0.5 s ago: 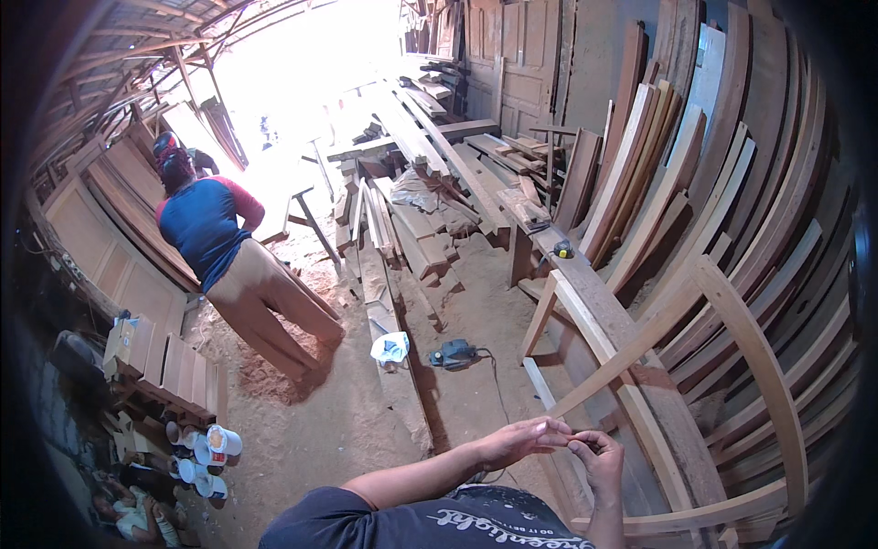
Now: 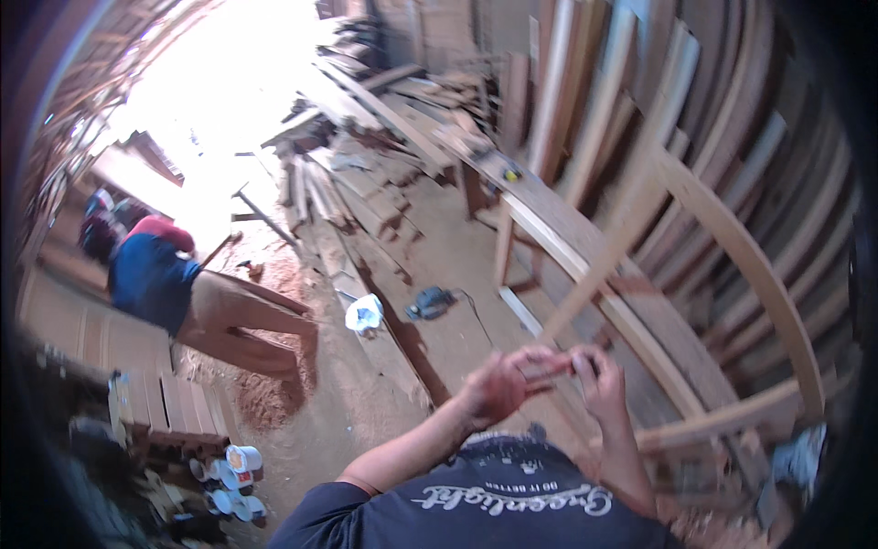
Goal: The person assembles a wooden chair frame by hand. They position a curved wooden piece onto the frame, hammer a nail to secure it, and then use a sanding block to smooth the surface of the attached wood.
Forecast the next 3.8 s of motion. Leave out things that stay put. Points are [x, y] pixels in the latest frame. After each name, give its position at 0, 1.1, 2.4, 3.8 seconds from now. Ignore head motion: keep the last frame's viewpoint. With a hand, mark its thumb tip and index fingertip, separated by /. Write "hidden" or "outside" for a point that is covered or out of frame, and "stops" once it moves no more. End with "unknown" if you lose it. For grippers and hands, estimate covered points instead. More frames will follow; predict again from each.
left hand: [494, 345]/[553, 352] [460, 365]/[538, 316] unknown
right hand: [577, 356]/[571, 358] [580, 366]/[583, 358] [580, 372]/[588, 372] [605, 381]/[611, 377]

